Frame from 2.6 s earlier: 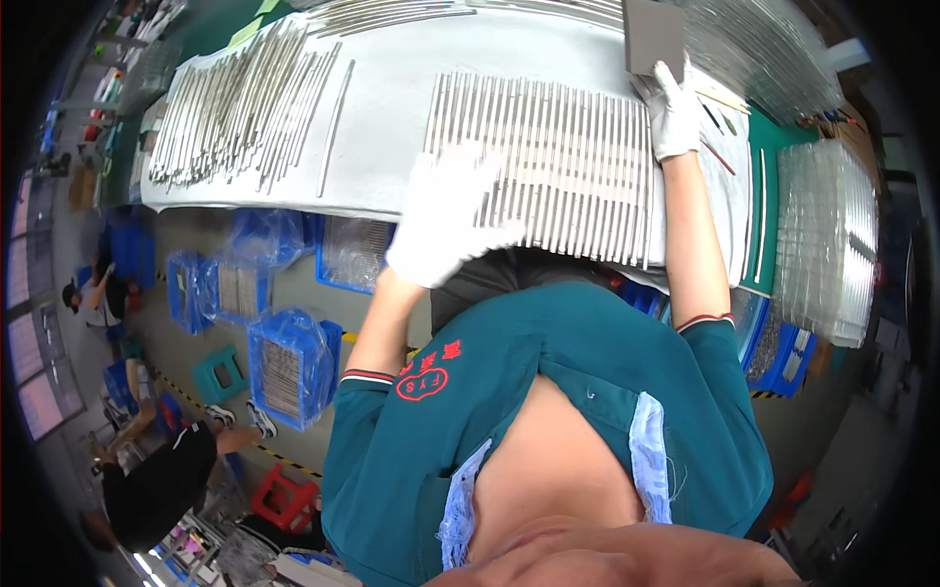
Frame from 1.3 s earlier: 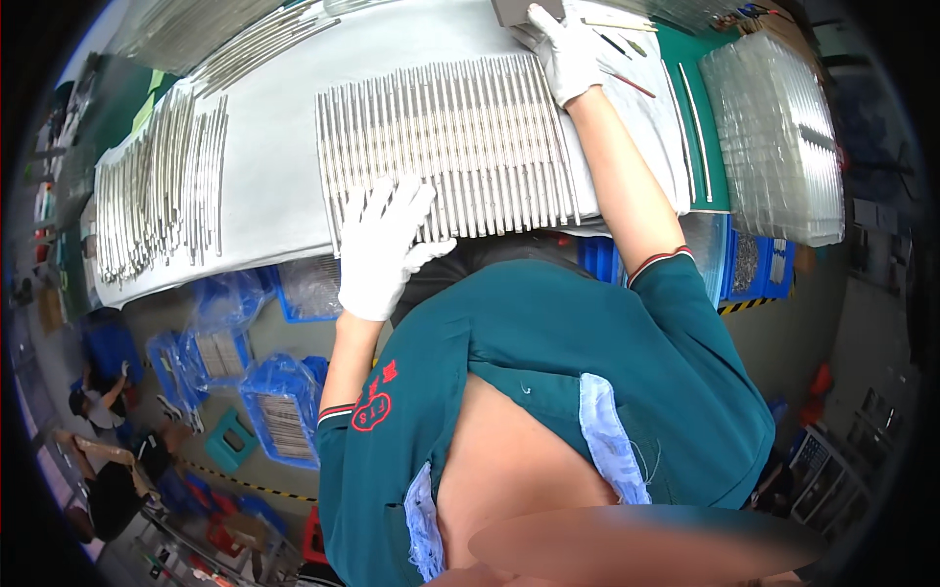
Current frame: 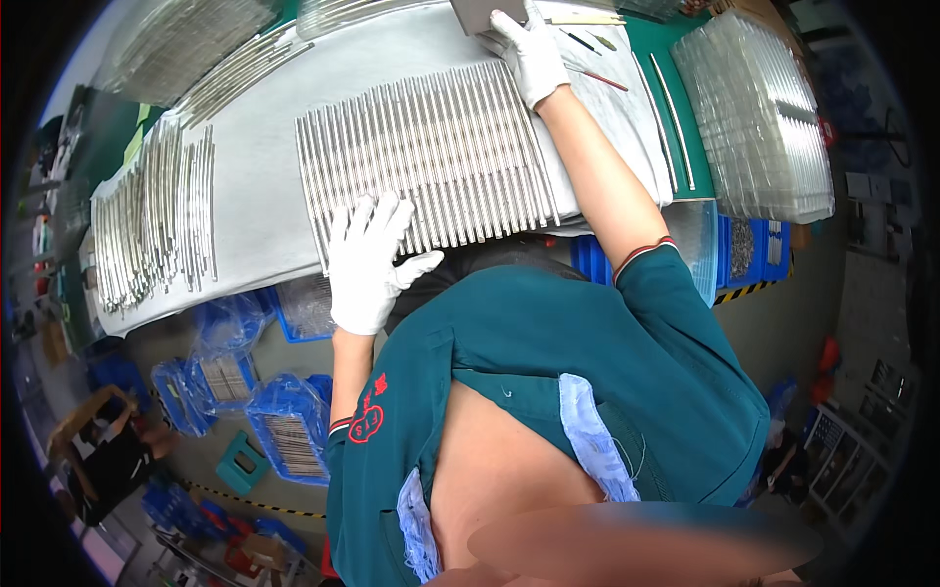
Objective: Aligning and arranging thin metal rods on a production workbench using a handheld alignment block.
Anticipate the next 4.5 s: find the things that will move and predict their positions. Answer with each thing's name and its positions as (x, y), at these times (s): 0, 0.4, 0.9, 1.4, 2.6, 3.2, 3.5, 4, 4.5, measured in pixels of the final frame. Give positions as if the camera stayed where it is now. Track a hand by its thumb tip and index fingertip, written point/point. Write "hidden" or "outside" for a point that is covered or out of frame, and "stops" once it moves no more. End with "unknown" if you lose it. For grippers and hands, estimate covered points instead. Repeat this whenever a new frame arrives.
gray rectangular block: (486, 15) (497, 3) outside outside outside outside outside outside outside
larger bunch of thin metal rods: (376, 169) (374, 168) (375, 173) (378, 176) (372, 170) (350, 179) (340, 182) (324, 188) (324, 188)
left hand: (436, 253)/(400, 204) (440, 254)/(401, 202) (414, 206)/(370, 149) (377, 205)/(327, 159) (483, 216)/(444, 138) (441, 210)/(395, 145) unknown
right hand: (490, 19)/(498, 8) (502, 14)/outside (545, 7)/outside (544, 10)/outside (534, 8)/outside (532, 9)/outside (532, 8)/outside (527, 6)/outside outside

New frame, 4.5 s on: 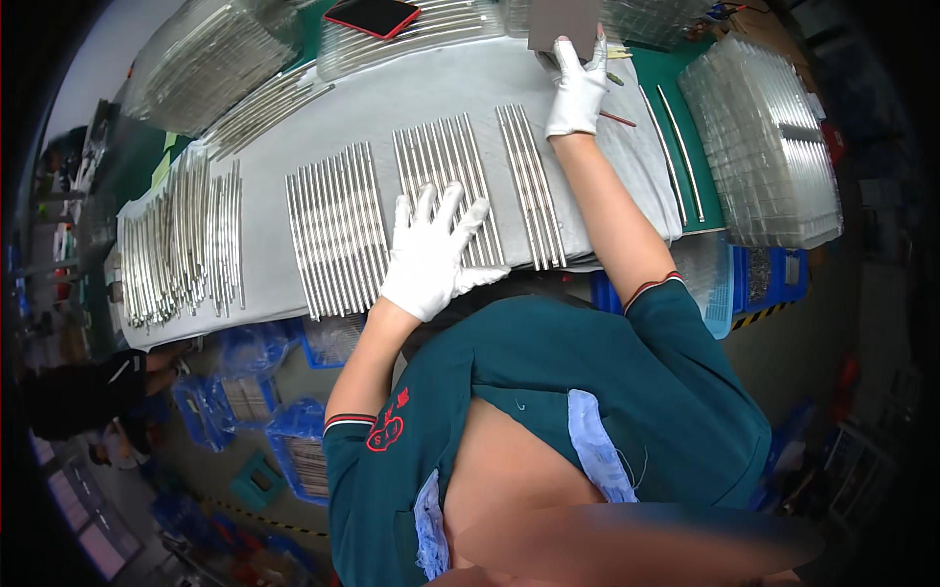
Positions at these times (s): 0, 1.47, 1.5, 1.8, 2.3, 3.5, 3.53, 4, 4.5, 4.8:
gray rectangular block: (562, 25) (553, 26) (553, 27) (548, 30) (551, 32) (548, 20) (548, 20) (547, 22) (545, 32) (542, 35)
larger bunch of thin metal rods: (341, 227) (341, 227) (341, 227) (341, 227) (346, 223) (381, 221) (383, 221) (380, 221) (383, 223) (375, 224)
smaller bunch of thin metal rods: (507, 189) (473, 198) (470, 199) (461, 200) (499, 191) stops
left hand: (502, 276)/(479, 199) (525, 276)/(510, 195) (516, 275)/(498, 194) (507, 274)/(484, 194) (449, 253)/(407, 183) (427, 241)/(378, 190) (437, 242)/(386, 189) (397, 238)/(350, 193) (522, 253)/(504, 183) (501, 252)/(484, 186)
right hand: (555, 38)/(590, 21) (547, 40)/(581, 23) (547, 41)/(581, 24) (545, 45)/(578, 25) (546, 45)/(579, 26) (544, 45)/(576, 25) stops

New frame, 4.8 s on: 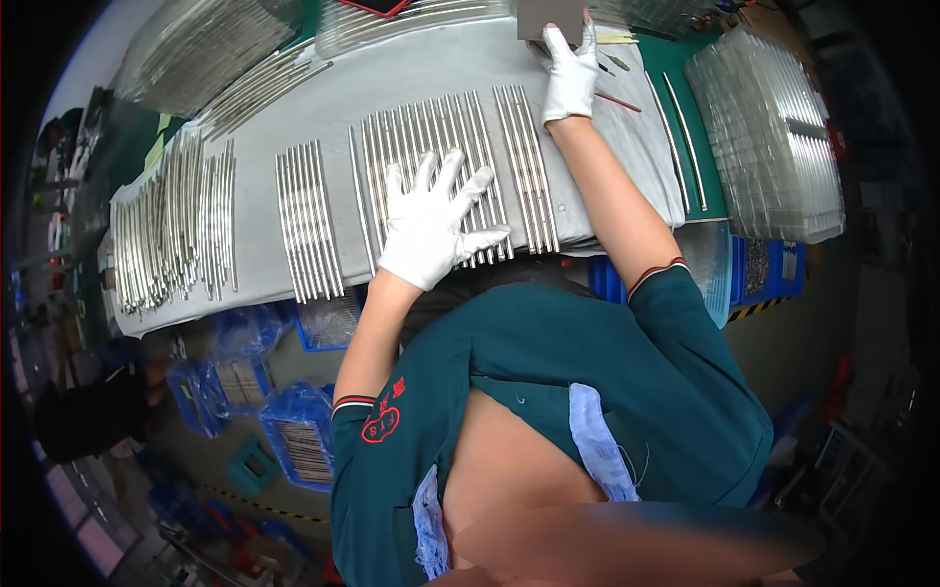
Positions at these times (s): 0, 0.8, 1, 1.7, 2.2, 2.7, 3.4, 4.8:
gray rectangular block: (549, 18) (540, 15) (542, 17) (550, 15) (479, 116) (495, 104) (514, 101) (478, 100)
larger bunch of thin metal rods: (373, 203) (355, 208) stops
single thin metal rod: hidden (487, 172) (490, 171) (496, 183) (494, 188) (490, 186) (492, 185) (465, 183)
left hand: (501, 234)/(485, 167) (523, 272)/(494, 186) (509, 269)/(481, 185) (523, 258)/(521, 218) (516, 254)/(509, 225) (506, 240)/(505, 220) (495, 241)/(506, 217) (495, 236)/(473, 222)
right hand: (547, 30)/(577, 10) (538, 28)/(573, 6) (535, 27)/(569, 5) (555, 22)/(575, 1) (515, 115)/(484, 83) (516, 111)/(490, 75) (528, 107)/(501, 75) (507, 111)/(489, 70)

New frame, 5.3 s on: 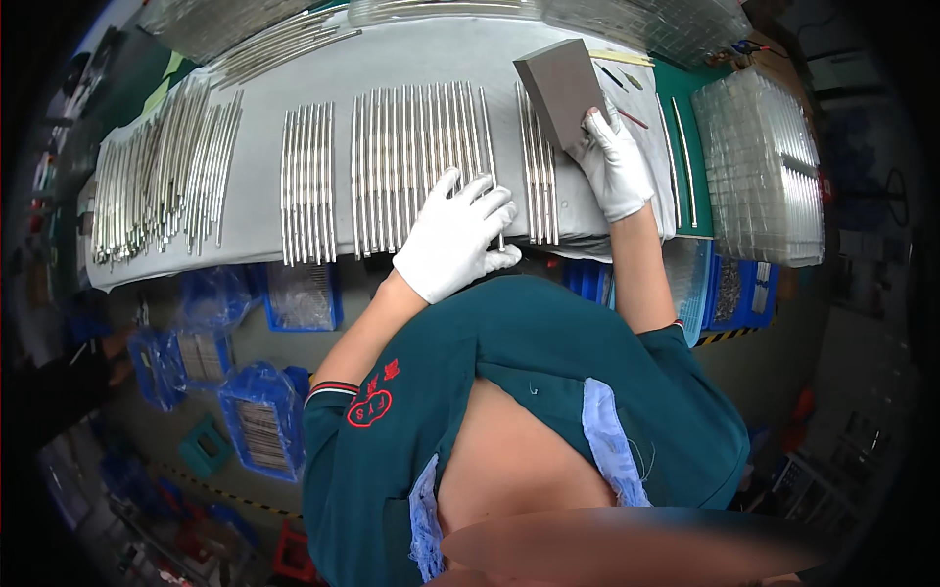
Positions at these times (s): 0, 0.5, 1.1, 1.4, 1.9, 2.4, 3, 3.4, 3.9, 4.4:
gray rectangular block: (562, 92) (546, 93) (590, 79) (563, 64) (559, 60) (559, 55) (567, 52) (603, 50) (590, 67) (586, 81)
larger bunch of thin metal rods: (358, 176) (355, 177) (378, 174) (409, 171) (406, 173) (398, 178) (399, 180) (407, 173) (399, 174) (360, 176)
smaller bunch of thin metal rods: (507, 164) (507, 164) (496, 164) (522, 163) (529, 161) (529, 161) (529, 161) (529, 161) (529, 161) (533, 168)
left hand: (510, 252)/(506, 210) (325, 168)/(286, 152) (355, 149)/(314, 136) (389, 145)/(347, 132) (365, 172)/(369, 139) (435, 111)/(429, 81) (430, 112)/(421, 84) (399, 107)/(378, 82) (510, 127)/(503, 87) (527, 160)/(532, 117)
right hand: (588, 107)/(579, 83) (580, 106)/(559, 83) (609, 85)/(600, 65) (573, 73)/(594, 55) (577, 74)/(597, 48) (571, 65)/(591, 43) (580, 67)/(597, 46) (609, 76)/(633, 57) (596, 64)/(619, 44) (579, 82)/(605, 65)

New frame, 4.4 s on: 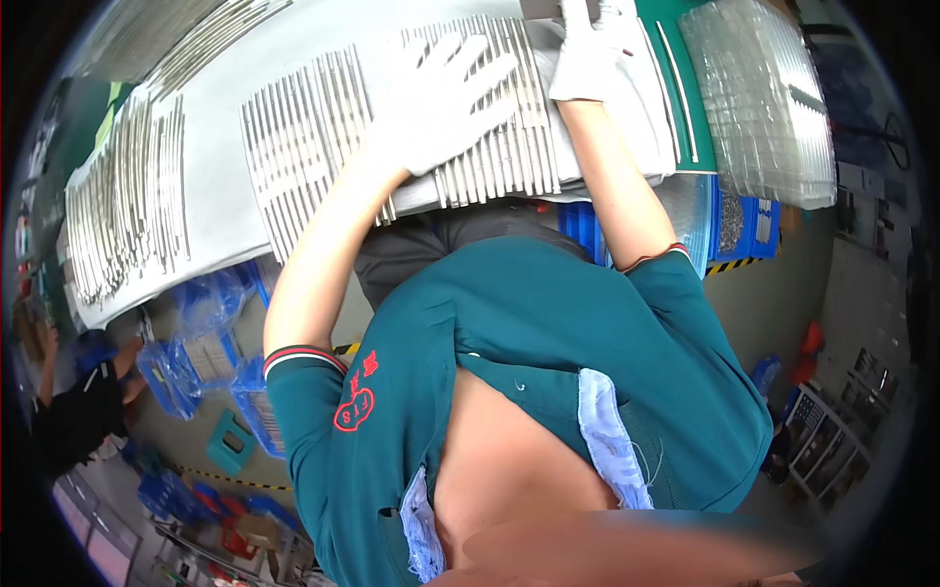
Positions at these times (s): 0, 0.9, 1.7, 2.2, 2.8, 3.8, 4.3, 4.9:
gray rectangular block: (555, 7) (621, 8) (640, 38) stops
larger bunch of thin metal rods: (314, 151) (326, 152) (341, 144) (376, 131) (369, 136) (379, 131) (350, 25) (376, 25)
smaller bunch of thin metal rods: (507, 109) (458, 112) (456, 113) (479, 106) (470, 113) (394, 226) stops
left hand: (498, 101)/(498, 54) (525, 195)/(518, 122) (298, 136)/(264, 127) (334, 108)/(305, 106) (346, 56)/(341, 50) (425, 169)/(449, 153) outside (408, 40)/outside
right hand: (548, 10)/outside (637, 19)/(656, 3) (450, 151)/(415, 103) (456, 121)/(431, 69) (355, 61)/(363, 30) (475, 146)/(428, 108) outside (373, 83)/(354, 53)

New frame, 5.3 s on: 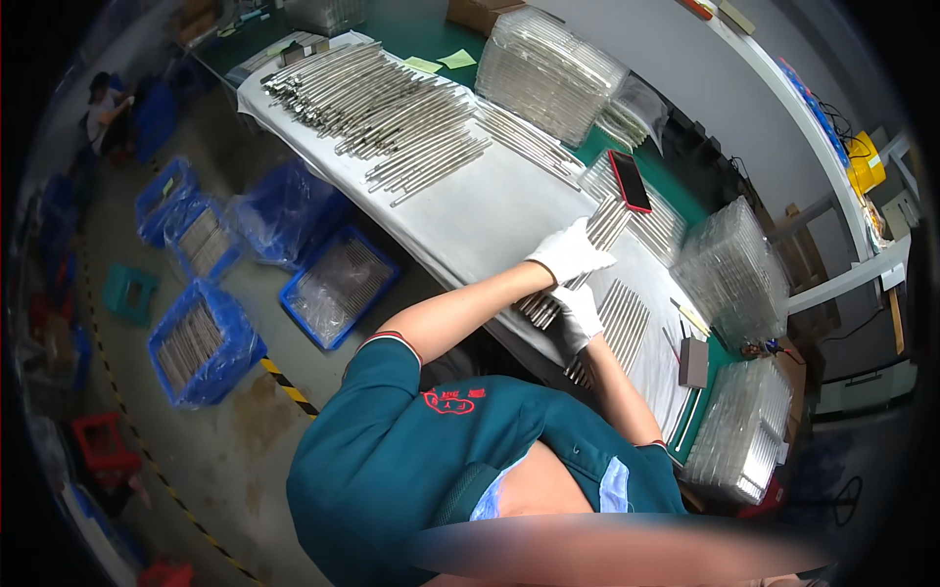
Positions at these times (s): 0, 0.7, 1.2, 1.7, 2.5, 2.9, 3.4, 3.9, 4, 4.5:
larger bunch of thin metal rods: (579, 260) (521, 265) (526, 267) (520, 262) stops
smaller bunch of thin metal rods: (613, 333) (613, 333) (625, 348) (626, 364) (642, 338) (676, 280) (665, 299) (616, 322) (610, 325) (585, 325)
left hand: (611, 262)/(587, 229) (557, 291)/(552, 238) (565, 321)/(573, 290) (554, 369)/(575, 351) (602, 397)/(628, 395) (683, 283)/(683, 256) (662, 325)/(663, 296) (637, 317)/(622, 274) (619, 336)/(624, 282) (608, 327)/(615, 292)
right hand: (543, 284)/(542, 271) (554, 326)/(551, 302) (602, 299)/(614, 283) (597, 309)/(608, 297) (612, 385)/(622, 351) (639, 279)/(645, 267) (591, 306)/(616, 283) (580, 335)/(569, 334) (577, 337)/(566, 333) (603, 349)/(597, 345)

